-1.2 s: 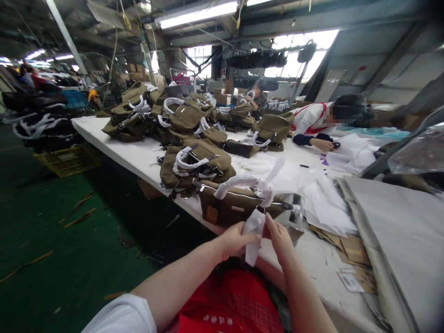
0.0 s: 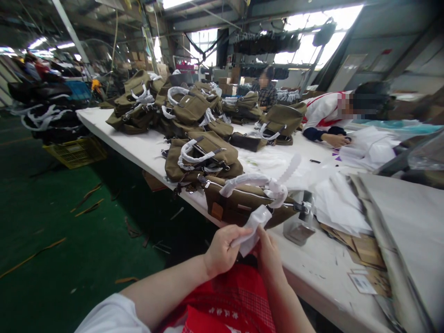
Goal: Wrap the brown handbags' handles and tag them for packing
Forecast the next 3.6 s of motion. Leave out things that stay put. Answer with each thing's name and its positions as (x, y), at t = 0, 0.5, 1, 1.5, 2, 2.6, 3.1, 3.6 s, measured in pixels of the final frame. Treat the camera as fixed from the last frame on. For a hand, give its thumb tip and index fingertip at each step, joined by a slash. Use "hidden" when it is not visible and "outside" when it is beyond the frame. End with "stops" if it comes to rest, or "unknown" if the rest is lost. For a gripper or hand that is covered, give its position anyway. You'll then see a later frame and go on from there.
left hand: (243, 238)/(253, 232) (243, 244)/(254, 233) (253, 234)/(253, 246) (255, 241)/(251, 248) (252, 241)/(246, 246) (254, 240)/(250, 245) (254, 241)/(249, 246) (254, 244)/(249, 248)
right hand: (258, 225)/(255, 240) (259, 224)/(251, 232) (253, 221)/(249, 231) (255, 222)/(253, 222) (264, 225)/(259, 227) (307, 218)/(303, 222) (299, 233)/(296, 238) (250, 245)/(249, 258)

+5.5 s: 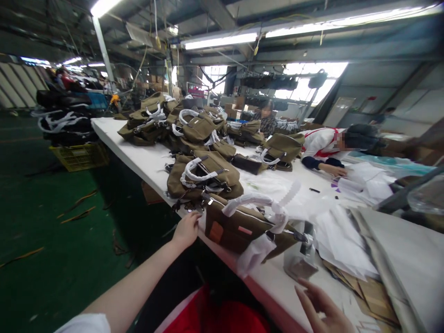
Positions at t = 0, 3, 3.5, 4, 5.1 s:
brown handbag with white-wrapped handles: (208, 173) (208, 173) (206, 172) (282, 278) outside
left hand: (197, 222)/(204, 217) (212, 204)/(213, 201) (225, 171)/(224, 175) (251, 300)/(242, 296) outside/(266, 305)

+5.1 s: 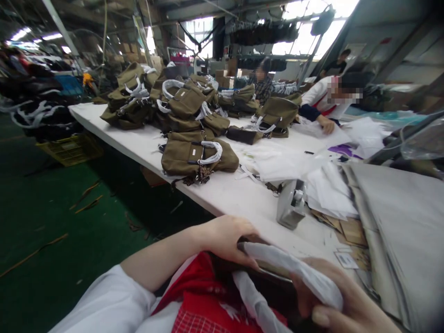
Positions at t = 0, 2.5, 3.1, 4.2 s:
brown handbag with white-wrapped handles: (277, 291) (260, 263) (260, 265) (260, 254)
left hand: (257, 267)/(256, 242) (260, 272)/(265, 234) (233, 198)/(234, 204) (233, 225)/(235, 221)

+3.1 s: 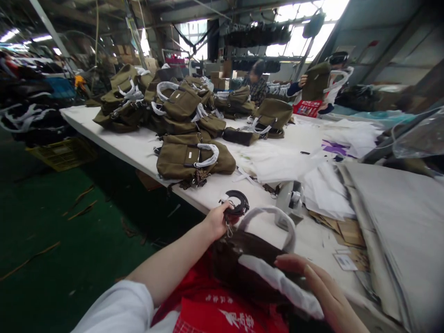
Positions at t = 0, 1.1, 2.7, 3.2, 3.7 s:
brown handbag with white-wrapped handles: (260, 273) (260, 262) (244, 182) stops
left hand: (231, 203)/(232, 209) (231, 233)/(232, 229) (209, 193)/(210, 194) stops
right hand: (303, 268)/(282, 261) (275, 274)/(268, 270) (411, 274)/(422, 280) (406, 270)/(420, 279) (412, 269)/(427, 279)

